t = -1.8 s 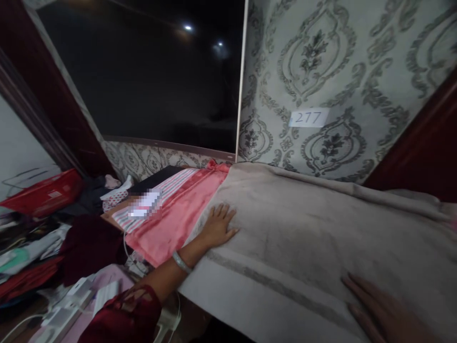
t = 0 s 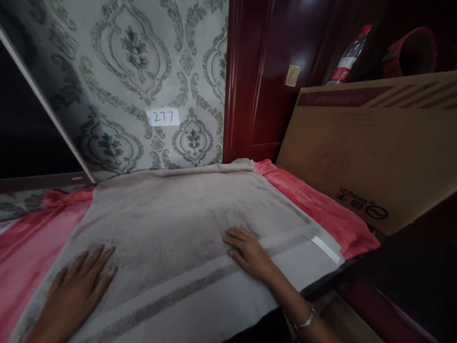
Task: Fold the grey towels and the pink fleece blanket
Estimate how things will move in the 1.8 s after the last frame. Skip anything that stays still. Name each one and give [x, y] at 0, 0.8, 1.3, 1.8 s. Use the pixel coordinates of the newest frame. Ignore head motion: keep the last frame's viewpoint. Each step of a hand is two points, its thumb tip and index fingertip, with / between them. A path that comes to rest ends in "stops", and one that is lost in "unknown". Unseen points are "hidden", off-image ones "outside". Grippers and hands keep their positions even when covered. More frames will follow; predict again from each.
grey towel with woven band and white label: [179, 233] [179, 233] [179, 233] [199, 211]
right hand: [229, 252]/[221, 240] [239, 200]/[239, 192] [240, 202]/[240, 194] [262, 182]/[261, 180]

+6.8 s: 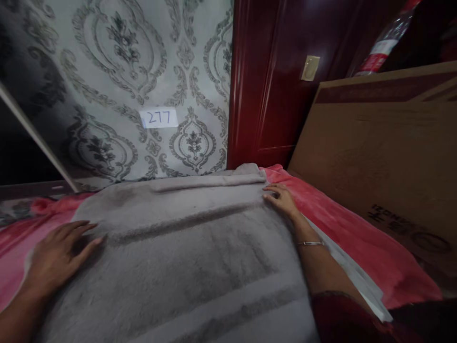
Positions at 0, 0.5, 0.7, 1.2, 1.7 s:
grey towel with woven band and white label: [182, 250] [185, 258] [198, 255] stops
left hand: [100, 238]/[97, 231] [98, 244]/[96, 244] [96, 246]/[97, 244] [97, 251]/[97, 250] [95, 247]/[92, 254]
right hand: [264, 195]/[263, 191] [260, 205]/[259, 204] [263, 205]/[262, 204] stops

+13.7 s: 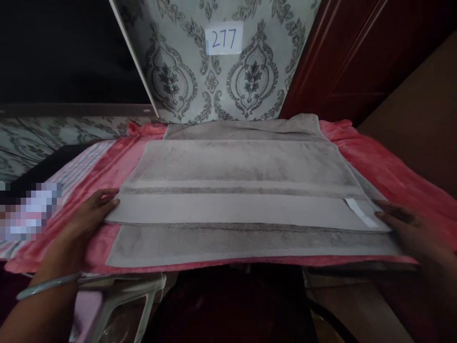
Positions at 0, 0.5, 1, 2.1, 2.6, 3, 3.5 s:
left hand: [128, 199]/[119, 193] [121, 208]/[116, 199] [117, 199]/[111, 191] [215, 205]/[217, 185] [153, 199]/[152, 183] [141, 193]/[138, 179] [192, 190]/[191, 173]

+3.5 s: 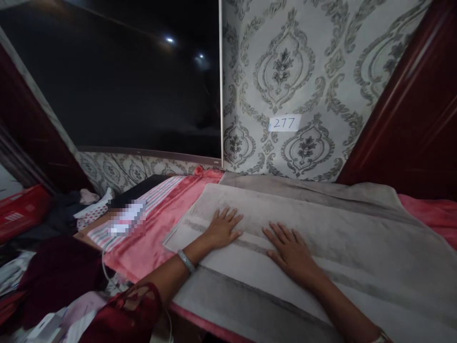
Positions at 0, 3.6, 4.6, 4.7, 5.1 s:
right hand: [267, 250]/[261, 231] [432, 270]/[437, 253] [385, 232]/[387, 222] [400, 236]/[402, 227] [402, 237]/[404, 227]

